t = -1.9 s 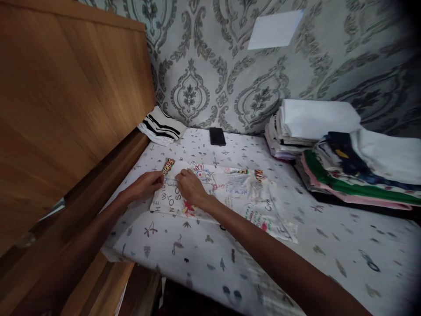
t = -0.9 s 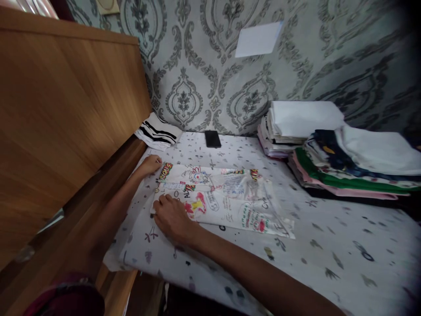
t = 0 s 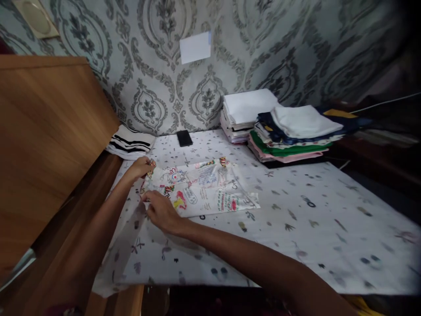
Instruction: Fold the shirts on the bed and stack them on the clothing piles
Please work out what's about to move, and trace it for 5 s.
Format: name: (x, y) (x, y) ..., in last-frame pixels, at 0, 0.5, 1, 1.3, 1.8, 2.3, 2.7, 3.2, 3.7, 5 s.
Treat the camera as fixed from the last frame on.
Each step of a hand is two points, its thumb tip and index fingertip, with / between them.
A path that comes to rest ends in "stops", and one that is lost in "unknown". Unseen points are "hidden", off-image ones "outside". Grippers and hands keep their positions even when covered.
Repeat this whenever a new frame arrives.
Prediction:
white shirt with colorful writing: (197, 188) (209, 190) stops
left hand: (154, 169)/(152, 167) (191, 165)/(185, 164) (186, 174)/(194, 172) (184, 175)/(192, 175) (187, 174)/(192, 168) (191, 205)/(192, 191) (179, 190)/(183, 187) (172, 167)/(175, 166) (171, 167)/(172, 166) (169, 212)/(167, 205)
right hand: (152, 208)/(141, 202) (193, 210)/(182, 202) (193, 205)/(183, 198) (193, 206)/(184, 197) (196, 205)/(186, 191) (201, 191)/(194, 187) (181, 178)/(178, 172) (179, 181)/(181, 169) (179, 181)/(181, 170) (176, 193)/(179, 179)

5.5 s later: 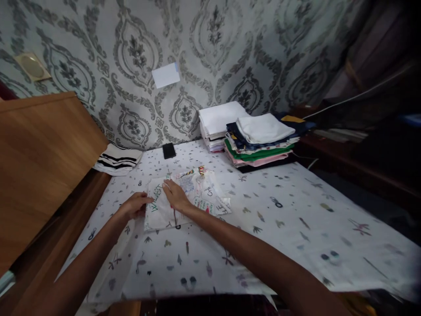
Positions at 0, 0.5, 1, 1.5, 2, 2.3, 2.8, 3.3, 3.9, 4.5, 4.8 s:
white shirt with colorful writing: (185, 198) (197, 199) (201, 194) (203, 193) (202, 190) (199, 194) (202, 197) (198, 195) (200, 195) (198, 200) (200, 200)
left hand: (159, 200)/(151, 200) (200, 183)/(199, 182) (210, 193)/(206, 178) (218, 195)/(212, 181) (220, 196)/(213, 181) (180, 171)/(184, 170) (187, 167)/(187, 169) (193, 209)/(189, 206) (191, 216)/(190, 221) (192, 181)/(188, 172) (189, 186)/(177, 176)
right hand: (162, 184)/(161, 182) (200, 169)/(191, 172) (208, 182)/(205, 168) (213, 182)/(211, 169) (208, 172)/(201, 165) (196, 174)/(189, 169) (194, 180)/(193, 173) (194, 180)/(192, 174) (189, 184)/(191, 175) (196, 182)/(195, 174) (196, 178)/(195, 176)

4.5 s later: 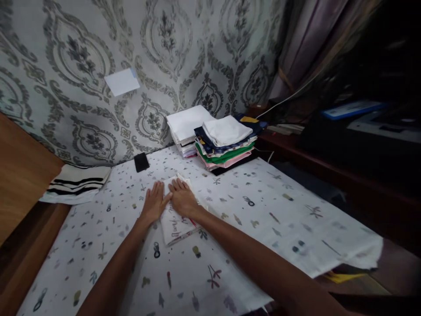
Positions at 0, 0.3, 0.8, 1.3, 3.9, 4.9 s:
white shirt with colorful writing: (178, 212) (180, 213) (182, 209) (169, 207) (187, 119) (187, 119)
white sleeveless top with black stripes: (77, 183) (77, 183) (77, 183) (77, 183) (80, 178) (17, 186)
left hand: (168, 193)/(163, 184) (165, 200)/(152, 191) (167, 218)/(157, 213) (147, 211)/(149, 208) (85, 177)/(92, 175) unknown
right hand: (171, 194)/(169, 185) (171, 190)/(170, 188) (175, 186)/(173, 176) (180, 180)/(180, 173) (165, 144)/(163, 144) (155, 192)/(156, 190)

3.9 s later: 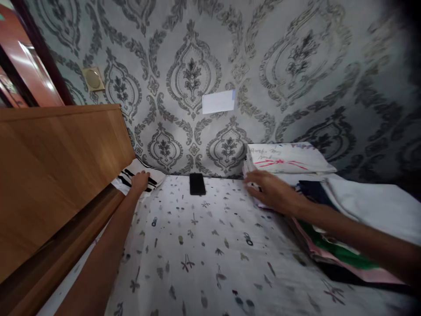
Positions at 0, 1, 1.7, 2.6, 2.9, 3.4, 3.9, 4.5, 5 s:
white sleeveless top with black stripes: (141, 177) hidden outside (192, 311) outside outside outside outside (194, 298)
right hand: (246, 185)/(241, 183) (235, 270)/(230, 259) (286, 262)/(299, 278) (271, 237)/(268, 222) outside outside outside (237, 305)/(226, 293) (256, 212)/(251, 212)

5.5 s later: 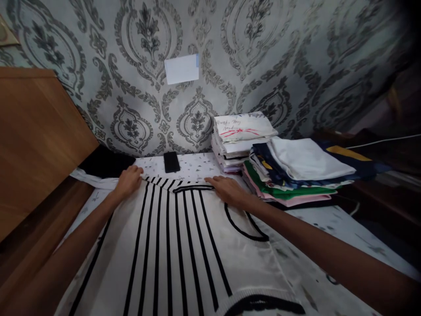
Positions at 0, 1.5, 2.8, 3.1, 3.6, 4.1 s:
white sleeveless top with black stripes: (176, 246) (174, 249) (181, 244) (181, 239) (176, 240) (173, 266)
left hand: (141, 180)/(145, 179) (186, 293)/(189, 255) (160, 178)/(162, 178) (169, 178)/(172, 173) (139, 178)/(142, 178) (125, 216)/(133, 211)
right hand: (218, 188)/(206, 181) (206, 224)/(199, 212) (215, 185)/(210, 185) (182, 173)/(180, 170) (182, 174)/(180, 170) (206, 207)/(195, 201)

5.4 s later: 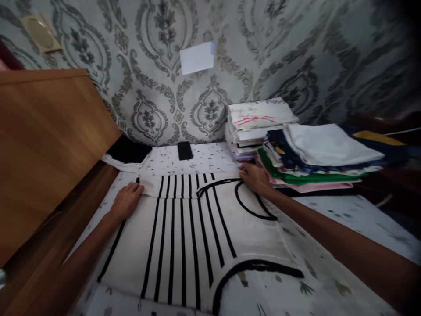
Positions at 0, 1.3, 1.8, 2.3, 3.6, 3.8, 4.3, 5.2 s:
white sleeveless top with black stripes: (191, 237) (184, 234) (184, 234) (186, 235) (189, 210) (186, 209) (188, 207) (189, 206)
left hand: (138, 193)/(145, 192) (145, 187)/(139, 178) (144, 187)/(136, 178) (129, 308)/(145, 278) (126, 219)/(121, 218) (130, 217)/(126, 219) (128, 209)/(126, 214) (127, 209)/(127, 202)
right hand: (243, 173)/(239, 170) (183, 192)/(190, 177) (231, 188)/(236, 176) (308, 309)/(285, 280) (265, 226)/(259, 222) (214, 208)/(214, 211) (198, 205)/(201, 207) (182, 218)/(182, 200)

